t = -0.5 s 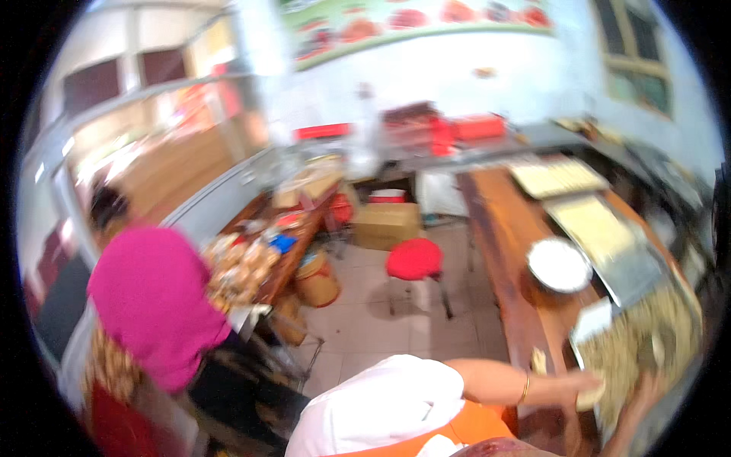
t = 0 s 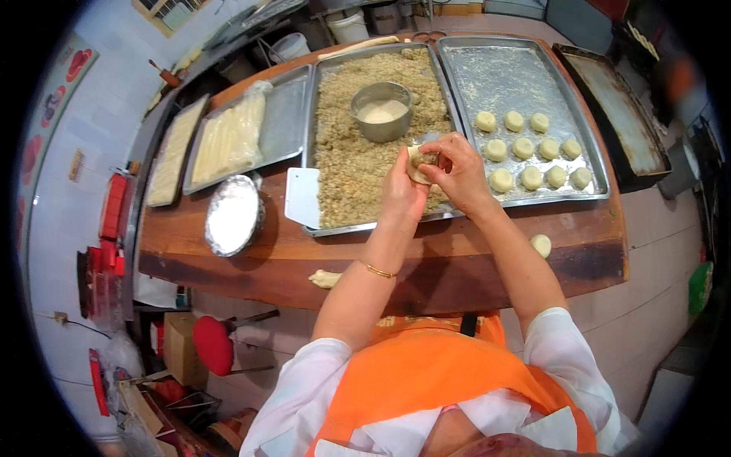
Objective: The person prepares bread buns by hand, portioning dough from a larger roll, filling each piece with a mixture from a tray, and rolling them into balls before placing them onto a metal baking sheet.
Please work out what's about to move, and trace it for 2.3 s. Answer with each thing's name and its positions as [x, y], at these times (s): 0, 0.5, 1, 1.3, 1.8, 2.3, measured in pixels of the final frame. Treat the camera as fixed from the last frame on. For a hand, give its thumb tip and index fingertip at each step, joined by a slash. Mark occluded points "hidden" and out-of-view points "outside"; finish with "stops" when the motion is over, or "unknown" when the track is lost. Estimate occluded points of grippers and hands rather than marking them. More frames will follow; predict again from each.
pale dough wrapper: [419, 166] [407, 163] [394, 177] [404, 174] [398, 178] [395, 194]
left hand: [401, 148]/[419, 144] [399, 154]/[410, 149] [376, 153]/[402, 152] [379, 155]/[397, 158] [381, 160]/[393, 165] [378, 173]/[396, 178]
right hand: [426, 171]/[426, 151] [414, 173]/[407, 160] [399, 179]/[393, 168] [401, 182]/[395, 147] [393, 184]/[387, 152] [392, 202]/[381, 167]

